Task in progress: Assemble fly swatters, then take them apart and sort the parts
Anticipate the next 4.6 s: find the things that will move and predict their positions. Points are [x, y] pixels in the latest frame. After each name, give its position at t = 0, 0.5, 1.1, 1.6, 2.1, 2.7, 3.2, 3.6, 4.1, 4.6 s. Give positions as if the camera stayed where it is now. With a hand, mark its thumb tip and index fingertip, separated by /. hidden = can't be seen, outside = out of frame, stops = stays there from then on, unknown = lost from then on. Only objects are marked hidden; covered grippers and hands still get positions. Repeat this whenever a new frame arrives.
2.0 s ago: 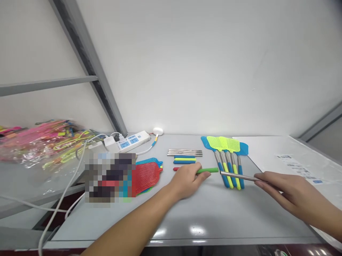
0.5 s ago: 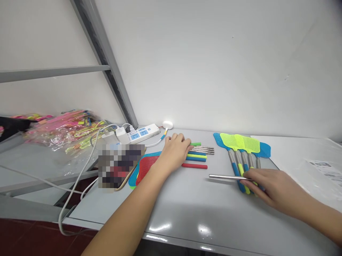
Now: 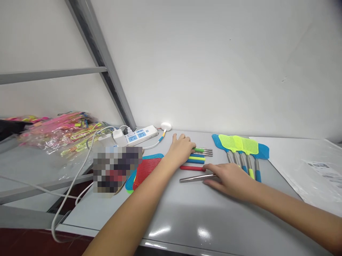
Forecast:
telescopic metal rod: [198, 178] [196, 177] [209, 191] [207, 211] [177, 216] [165, 213] [153, 206] [117, 199] [119, 201] [224, 209]
red handle grip: [192, 169] [192, 169] [182, 200] [191, 212] [170, 216] [137, 223] [145, 217] [121, 218] [124, 227] hidden
red swatter head: [146, 171] [146, 171] [146, 171] [146, 171] [146, 171] [146, 171] [146, 171] [136, 185] [153, 185] hidden
left hand: [195, 148]/[194, 150] [187, 150]/[190, 154] [179, 207]/[177, 219] [185, 223]/[188, 227] [161, 227]/[163, 237] [90, 197]/[143, 194] [137, 226]/[146, 230] [112, 229]/[124, 232] [113, 239]/[128, 245] [223, 245]/[232, 255]
right hand: [208, 180]/[206, 173] [210, 175]/[206, 174] [226, 198]/[220, 190] [214, 216]/[214, 206] [176, 228]/[185, 221] [181, 212]/[174, 219] [151, 215]/[152, 196] [148, 200]/[141, 172] [166, 177]/[158, 173] unknown

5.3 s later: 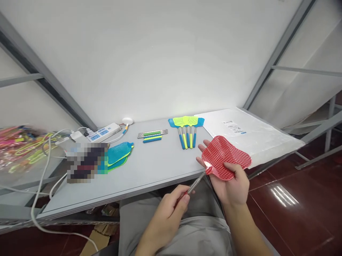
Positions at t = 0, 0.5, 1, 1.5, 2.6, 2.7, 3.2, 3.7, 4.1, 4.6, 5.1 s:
telescopic metal rod: [197, 183] [199, 187] [195, 185] [191, 190] [186, 189] [184, 189] [184, 192] [181, 188] [188, 184] [177, 178] [174, 184]
red handle grip: hidden hidden hidden hidden hidden hidden hidden hidden hidden [84, 217] [72, 231]
red swatter head: [225, 157] [230, 158] [227, 154] [218, 156] [208, 158] [206, 157] [203, 158] [203, 162] [225, 151] [255, 149] [249, 157]
left hand: [189, 197]/[195, 195] [189, 201]/[195, 198] [187, 200]/[193, 198] [183, 202]/[190, 203] [184, 197]/[190, 203] [182, 197]/[188, 205] [181, 199]/[188, 203] [179, 197]/[186, 196] [172, 200]/[176, 205] [142, 194]/[144, 195] [161, 200]/[170, 184]
right hand: [224, 162]/[215, 141] [228, 160]/[225, 141] [218, 161]/[214, 146] [210, 166]/[202, 155] [201, 176]/[184, 171] [204, 171]/[189, 172] [195, 177]/[189, 179] [184, 188]/[181, 182] [206, 170]/[202, 170] [212, 164]/[208, 164] [213, 164]/[210, 166]

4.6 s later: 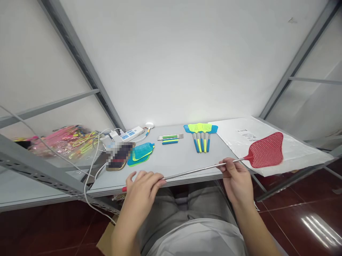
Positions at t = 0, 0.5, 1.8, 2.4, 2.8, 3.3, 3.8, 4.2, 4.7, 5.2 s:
telescopic metal rod: [195, 171] [192, 175] [214, 169] [219, 170] [217, 172] [233, 170] [245, 168] [245, 168] [243, 169] [236, 168]
red handle grip: [128, 188] [124, 194] [115, 182] [125, 184] [92, 189] [127, 182] [149, 176] [155, 188] [160, 189] [153, 186]
red swatter head: [266, 151] [260, 158] [316, 157] [321, 157] [330, 151] hidden hidden hidden hidden hidden
left hand: [167, 180]/[167, 182] [183, 185]/[189, 175] [137, 177]/[148, 175] [145, 177]/[156, 175] [115, 181]/[129, 178] [154, 177]/[163, 174] [141, 176]/[150, 172] [131, 178]/[141, 177] [141, 175]/[151, 180] [137, 172]/[144, 185]
right hand: [226, 161]/[222, 163] [227, 162]/[224, 164] [237, 163]/[231, 166] [228, 165]/[218, 168] [251, 160]/[242, 165] [228, 164]/[224, 165] [235, 161]/[232, 168] [240, 160]/[238, 168] [239, 160]/[238, 171] [219, 167]/[218, 171]

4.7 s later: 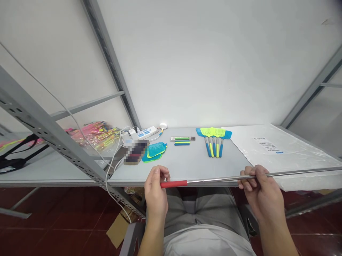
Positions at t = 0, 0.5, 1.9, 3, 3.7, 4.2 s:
telescopic metal rod: [262, 176] [253, 174] [254, 172] [231, 172] [217, 177] [211, 171]
red handle grip: [174, 184] [168, 181] [164, 177] [165, 177] [174, 178] [171, 176]
red swatter head: hidden hidden outside [316, 164] [281, 172] [269, 162]
left hand: [157, 169]/[166, 175] [154, 166]/[159, 179] [150, 163]/[155, 174] [150, 163]/[156, 174] [160, 164]/[166, 175] [159, 163]/[163, 173]
right hand: [257, 167]/[255, 178] [234, 172]/[232, 175] [242, 172]/[240, 171] [242, 170]/[239, 170] [227, 176]/[221, 174] [258, 168]/[253, 180]

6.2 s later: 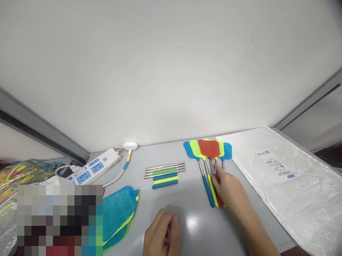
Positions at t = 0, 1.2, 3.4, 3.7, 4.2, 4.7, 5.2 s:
telescopic metal rod: [215, 171] [215, 180] stops
telescopic metal rod: [165, 165] [161, 172] [210, 222] outside outside outside outside
blue handle grip: [165, 184] [165, 184] [183, 215] [176, 247] outside outside outside
left hand: [176, 217]/[180, 231] [172, 215]/[171, 198] [180, 223]/[183, 220] outside outside outside outside
right hand: [215, 175]/[213, 167] [166, 168]/[169, 170] [221, 225]/[211, 217] [219, 251]/[206, 238] outside outside outside/[123, 252]

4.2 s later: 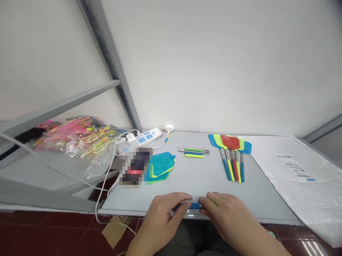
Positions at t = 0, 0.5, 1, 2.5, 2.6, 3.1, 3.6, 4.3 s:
telescopic metal rod: [206, 187] [193, 188] [180, 188] [211, 175] [215, 175] [227, 192] [230, 194] [232, 197]
blue handle grip: [193, 206] [193, 206] [173, 200] [202, 193] [207, 191] [213, 208] [216, 209] [221, 210]
blue swatter head: [161, 163] [161, 163] [161, 163] [248, 172] [252, 173] [252, 168] [260, 167] [257, 167]
left hand: [186, 203]/[191, 201] [186, 180]/[199, 190] [172, 201]/[175, 201] [205, 191]/[209, 192] [209, 191]/[212, 191] [220, 207]/[221, 200] [222, 209]/[225, 204] [225, 207]/[228, 213]
right hand: [204, 208]/[202, 208] [208, 210]/[200, 204] [177, 179]/[174, 172] [263, 166]/[233, 161] [262, 173]/[241, 160] [256, 169]/[248, 155] [261, 168]/[254, 155] [258, 170]/[254, 155]

